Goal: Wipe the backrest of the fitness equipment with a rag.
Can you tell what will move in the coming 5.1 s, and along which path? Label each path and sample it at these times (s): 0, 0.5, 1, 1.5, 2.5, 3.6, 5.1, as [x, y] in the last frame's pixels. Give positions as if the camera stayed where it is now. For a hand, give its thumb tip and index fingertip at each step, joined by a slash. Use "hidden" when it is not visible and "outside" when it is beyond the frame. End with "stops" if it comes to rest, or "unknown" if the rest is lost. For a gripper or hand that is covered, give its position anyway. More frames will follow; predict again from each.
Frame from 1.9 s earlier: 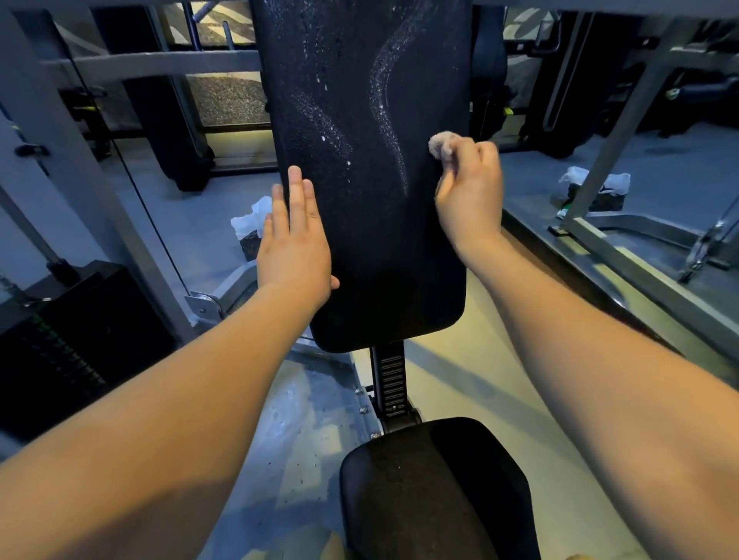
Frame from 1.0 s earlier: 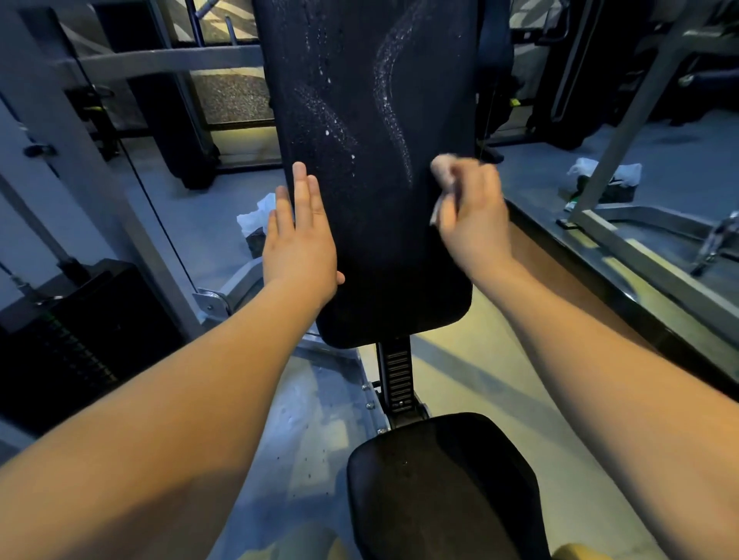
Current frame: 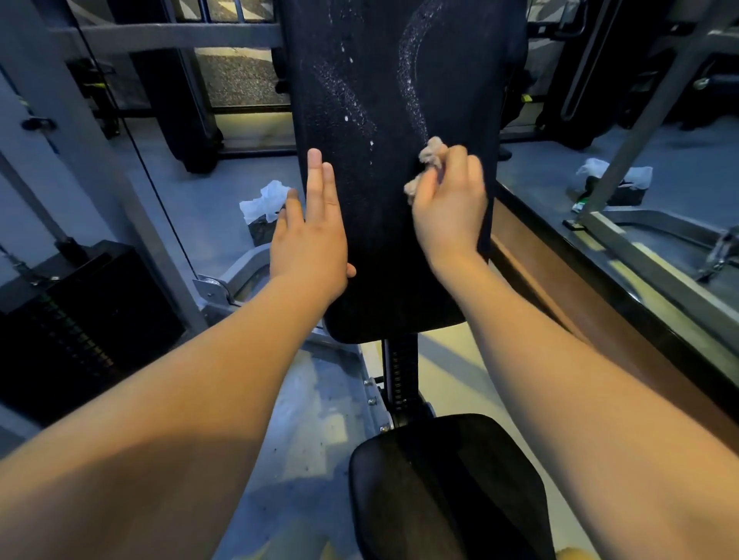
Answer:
small pale rag: [430, 158] [376, 193] [401, 161] [389, 173] [358, 143] [326, 78] [315, 132]
left hand: [351, 270]/[322, 162] [349, 266]/[321, 160] [350, 264]/[323, 161] [351, 264]/[324, 164] [352, 270]/[302, 168] stops
right hand: [434, 175]/[436, 171] [389, 203]/[384, 194] [417, 171]/[418, 160] [402, 186]/[390, 168] [374, 150]/[375, 143] [338, 69]/[349, 78] [316, 123]/[322, 118]

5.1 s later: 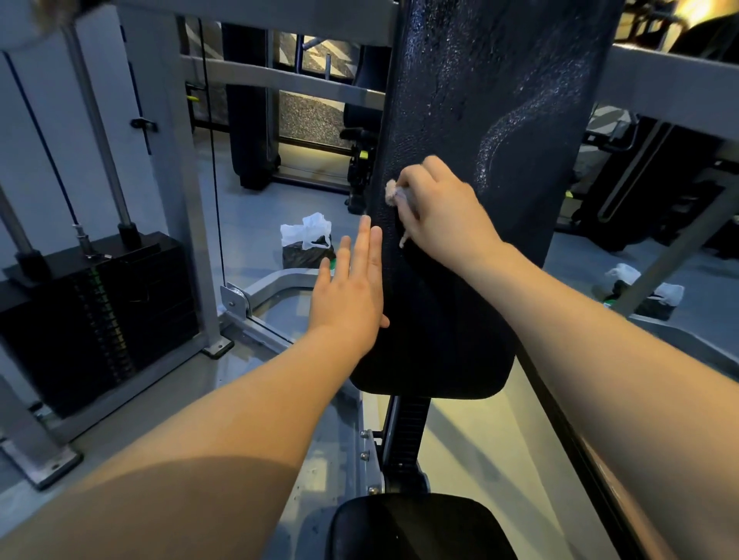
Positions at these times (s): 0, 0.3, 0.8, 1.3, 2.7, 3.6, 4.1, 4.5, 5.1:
small pale rag: [394, 195] [391, 159] [390, 203] [386, 205] [490, 162] [519, 131] [478, 133] [532, 145] [554, 151]
left hand: [386, 317]/[369, 225] [387, 319]/[369, 226] [391, 319]/[366, 230] [336, 311]/[311, 250] [408, 283]/[394, 177] [388, 287]/[389, 189] [389, 288]/[388, 193] [383, 281]/[385, 201] [391, 285]/[388, 199]
right hand: [397, 189]/[402, 185] [398, 159]/[405, 157] [399, 203]/[403, 200] [402, 217]/[396, 210] [501, 163]/[500, 157] [529, 140]/[529, 128] [479, 159]/[477, 141] [530, 159]/[539, 149] [547, 163]/[553, 155]

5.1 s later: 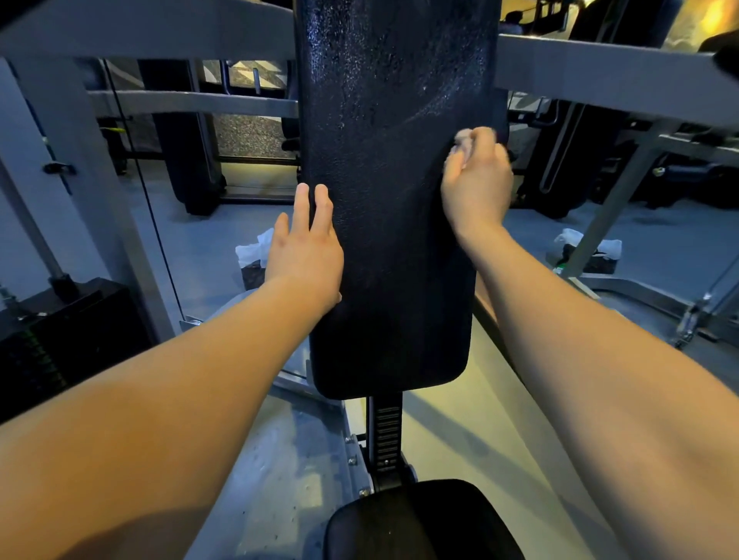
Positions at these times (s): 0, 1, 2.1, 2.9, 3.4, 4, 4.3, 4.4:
small pale rag: [463, 141] [392, 264] [372, 312] [244, 172] [294, 121] [293, 97] [293, 81] [290, 54]
left hand: [337, 292]/[318, 209] [337, 294]/[317, 202] [364, 303]/[349, 288] [248, 170]/[260, 191] [304, 125]/[296, 131] [301, 114]/[293, 124] [293, 104]/[291, 104] [290, 76]/[285, 79]
right hand: [458, 154]/[463, 145] [399, 274]/[396, 262] [376, 285]/[370, 292] [347, 205]/[355, 205] [341, 214]/[353, 200] stops

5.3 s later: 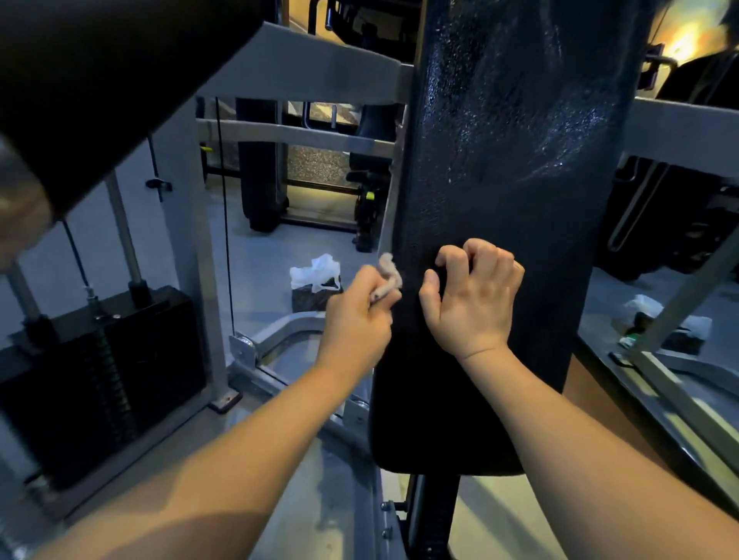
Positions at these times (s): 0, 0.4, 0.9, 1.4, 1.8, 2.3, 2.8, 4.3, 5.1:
small pale rag: [387, 277] [404, 172] [382, 310] [405, 140] [425, 10] [418, 63] [404, 155] [589, 383] [606, 270]
left hand: [383, 298]/[372, 307] [408, 186]/[396, 195] [390, 317]/[379, 330] [413, 147]/[407, 158] [420, 29]/[421, 29] [426, 74]/[421, 85] [410, 174]/[402, 177] [577, 335]/[570, 337] [505, 266]/[526, 252]
right hand: [434, 273]/[449, 257] [434, 275]/[450, 257] [436, 273]/[451, 258] [435, 274]/[451, 257] [436, 276]/[451, 258] [437, 275]/[451, 256] [435, 275]/[451, 259] [596, 377]/[602, 363] [605, 287]/[617, 254]

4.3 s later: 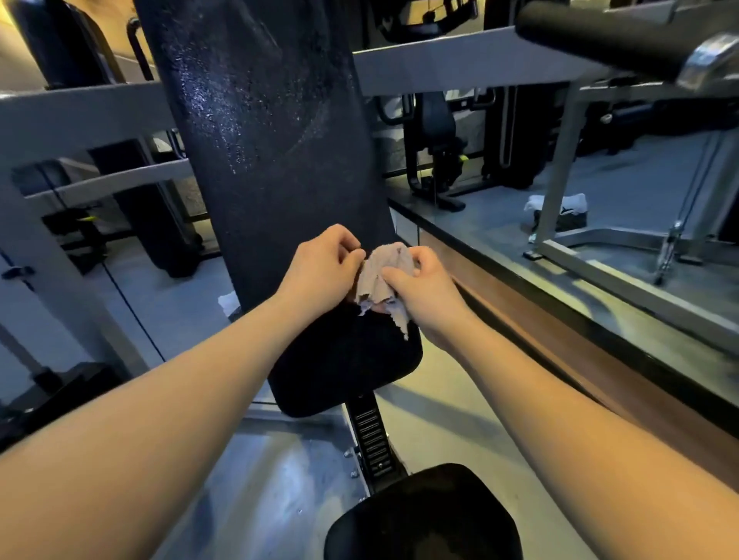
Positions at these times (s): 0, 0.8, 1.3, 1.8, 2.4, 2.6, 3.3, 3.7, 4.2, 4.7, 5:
small pale rag: [385, 281] [387, 193] [386, 176] [392, 219] [399, 270] [396, 249] [354, 73] [355, 76] [354, 55] [347, 22] [370, 126]
left hand: [359, 250]/[357, 253] [308, 220]/[322, 202] [316, 218]/[322, 200] [319, 219]/[322, 199] [319, 221]/[322, 199] stops
right hand: [388, 274]/[392, 262] [391, 206]/[389, 178] [381, 182]/[372, 188] [408, 283]/[417, 319] [402, 268]/[393, 270] [402, 243]/[388, 238] [359, 70]/[348, 96] [357, 79]/[342, 104] [352, 46]/[351, 92] [345, 21]/[337, 64] [371, 126]/[369, 157]

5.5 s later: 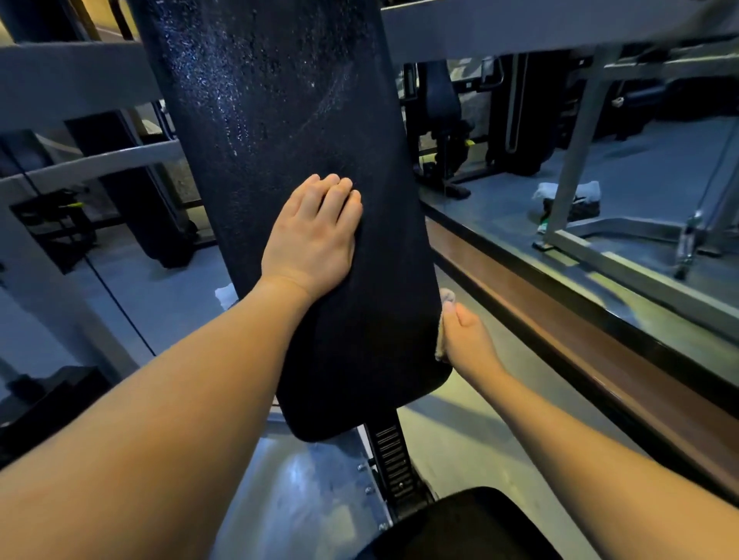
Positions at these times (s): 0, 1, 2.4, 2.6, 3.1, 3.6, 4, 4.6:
small pale rag: [443, 318] [429, 218] [386, 182] [330, 242] [303, 186] [251, 177] [209, 182] [156, 104]
left hand: [345, 215]/[343, 187] [346, 216]/[343, 186] [259, 291]/[236, 233] [260, 298]/[235, 231] [257, 294]/[235, 229] [261, 290]/[231, 236] [259, 291]/[233, 239] [253, 286]/[239, 238]
right hand: [448, 297]/[429, 326] [432, 215]/[429, 249] [381, 191]/[397, 180] [334, 261]/[340, 253] [306, 204]/[315, 197] [258, 195]/[263, 193] [225, 201]/[223, 193] [163, 94]/[188, 96]

